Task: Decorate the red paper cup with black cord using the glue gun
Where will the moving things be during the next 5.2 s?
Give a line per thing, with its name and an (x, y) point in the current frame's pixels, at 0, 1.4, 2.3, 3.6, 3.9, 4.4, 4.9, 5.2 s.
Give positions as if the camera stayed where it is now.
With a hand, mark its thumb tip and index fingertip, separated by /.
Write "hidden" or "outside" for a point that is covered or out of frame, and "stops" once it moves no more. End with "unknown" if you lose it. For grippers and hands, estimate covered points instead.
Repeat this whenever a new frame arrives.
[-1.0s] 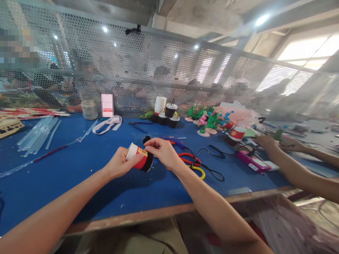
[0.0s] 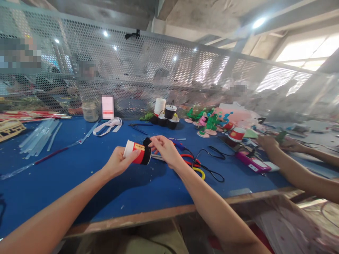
red paper cup: (138, 153) (135, 157) (134, 156) stops
blue glue gun: (179, 145) (179, 145) (171, 142) (156, 153) (155, 154) (155, 156) (155, 156) (158, 152)
left hand: (142, 153)/(130, 163) (143, 152)/(140, 155) (140, 151)/(137, 155) (136, 150)/(133, 155) (136, 150)/(133, 155) (136, 149)/(132, 155) (136, 149)/(133, 155) (137, 151)/(134, 157)
right hand: (149, 139)/(148, 142) (147, 147)/(149, 150) (176, 144)/(177, 144) (155, 158)/(162, 163) (155, 159)/(158, 161) (156, 161)/(159, 164) (156, 161)/(159, 164) (158, 158)/(161, 160)

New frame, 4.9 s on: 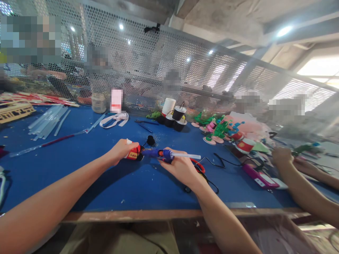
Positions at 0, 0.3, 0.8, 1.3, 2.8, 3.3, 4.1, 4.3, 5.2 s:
red paper cup: (134, 152) (136, 152) (138, 152) (139, 150) (136, 151) (136, 151) (138, 150) (138, 150) (142, 155)
blue glue gun: (160, 154) (163, 150) (164, 149) (166, 148) (163, 153) (163, 152) (176, 132) (176, 134) (184, 143)
left hand: (141, 145)/(137, 150) (142, 146)/(138, 152) (143, 147)/(134, 154) (144, 148)/(134, 155) (141, 144)/(136, 150) (141, 144)/(135, 151) (142, 146)/(135, 153) (143, 146)/(133, 152) (147, 153)/(138, 160)
right hand: (161, 159)/(163, 162) (163, 156)/(165, 159) (162, 155)/(170, 162) (164, 154)/(171, 161) (162, 159)/(164, 162) (163, 158)/(165, 161) (173, 137)/(175, 141) (176, 135)/(178, 144) (142, 141)/(143, 145)

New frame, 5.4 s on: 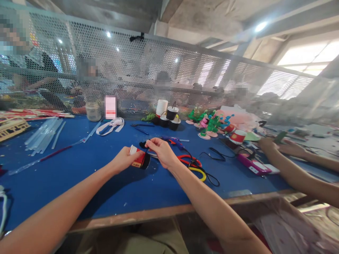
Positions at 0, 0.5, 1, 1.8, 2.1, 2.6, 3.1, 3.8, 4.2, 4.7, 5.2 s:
red paper cup: (140, 158) (138, 160) (139, 160) (144, 159) (144, 158) (143, 157) (142, 157) (141, 157) (140, 155) (137, 148) (139, 154)
black cord: (144, 145) (145, 146) (146, 146) (146, 147) (145, 147) (145, 146) (145, 146) (144, 146) (145, 146) (145, 146) (145, 155)
left hand: (145, 153)/(140, 159) (145, 152)/(140, 156) (145, 152)/(140, 157) (148, 155)/(144, 162) (149, 156)/(143, 163) (147, 155)/(143, 161) (147, 156)/(143, 162) (145, 157)/(138, 164) (144, 155)/(139, 162) (142, 148)/(141, 152) (144, 147)/(142, 152)
right hand: (145, 141)/(147, 145) (150, 139)/(152, 143) (150, 138)/(153, 143) (149, 141)/(151, 146) (147, 142)/(150, 148) (146, 144)/(149, 148) (145, 145)/(149, 150) (144, 145)/(147, 149) (146, 140)/(145, 148) (146, 141)/(143, 142) (145, 148)/(136, 147)

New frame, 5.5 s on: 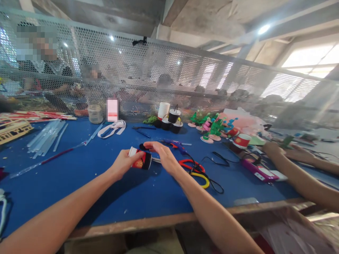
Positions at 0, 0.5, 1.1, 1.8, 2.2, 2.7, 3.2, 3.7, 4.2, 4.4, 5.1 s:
red paper cup: (140, 159) (140, 160) (136, 159) (134, 160) (133, 159) (133, 159) (134, 159) (134, 160) stops
blue glue gun: (177, 146) (174, 145) (164, 144) (159, 157) (157, 162) (156, 165) (156, 165) (157, 163) (160, 157) (160, 157) (159, 154)
left hand: (146, 154)/(142, 158) (143, 152)/(138, 161) (140, 150)/(134, 159) (138, 149)/(133, 157) (138, 149)/(132, 157) (136, 149)/(131, 156) (137, 149)/(131, 157) (138, 150)/(131, 158) (139, 151)/(131, 159) (139, 151)/(131, 159) (140, 151)/(134, 161)
right hand: (153, 144)/(144, 145) (177, 148)/(178, 148) (161, 151)/(162, 147) (158, 163)/(161, 168) (159, 166)/(162, 170) (159, 169)/(159, 171) (160, 168)/(161, 171) (161, 167)/(165, 171) (162, 162)/(166, 167) (162, 162)/(167, 167) (160, 160)/(165, 165)

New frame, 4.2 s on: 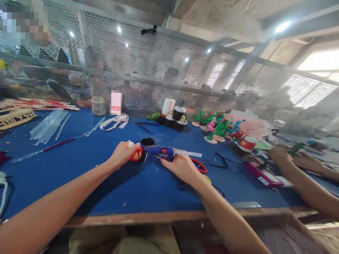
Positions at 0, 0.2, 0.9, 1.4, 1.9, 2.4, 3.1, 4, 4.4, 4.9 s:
red paper cup: (137, 153) (137, 153) (138, 153) (136, 152) (136, 152) (135, 153) (138, 151) (142, 151) (147, 157) (143, 154)
blue glue gun: (162, 152) (163, 152) (163, 148) (162, 153) (159, 157) (158, 159) (175, 136) (184, 144) stops
left hand: (141, 144)/(132, 152) (141, 144)/(133, 153) (141, 145)/(135, 154) (141, 144)/(133, 153) (140, 143)/(131, 151) (139, 143)/(131, 151) (141, 143)/(132, 152) (145, 147)/(140, 157) (150, 154)/(144, 165) (149, 148)/(143, 153)
right hand: (164, 157)/(168, 162) (164, 158)/(169, 163) (162, 155)/(166, 161) (163, 158)/(167, 164) (163, 162)/(168, 167) (162, 164)/(166, 169) (170, 143)/(174, 145) (154, 135)/(153, 147) (144, 141)/(144, 145) (158, 135)/(158, 140)

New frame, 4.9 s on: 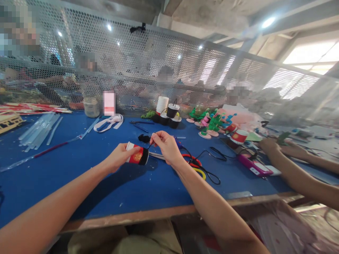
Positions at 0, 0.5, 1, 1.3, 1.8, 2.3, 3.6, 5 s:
red paper cup: (138, 155) (141, 158) (142, 157) (143, 156) (142, 156) (132, 149) (132, 151) (131, 148)
left hand: (143, 148)/(138, 153) (147, 154)/(140, 159) (147, 156)/(142, 161) (146, 157)/(142, 161) (146, 155)/(143, 158) (132, 138)/(133, 144) (133, 140)/(134, 145) (135, 137)/(133, 144)
right hand: (151, 134)/(152, 139) (151, 135)/(152, 140) (148, 138)/(150, 144) (147, 141)/(149, 146) (144, 144)/(148, 149) (138, 151)/(144, 149) (140, 152)/(141, 151) (153, 147)/(152, 149)

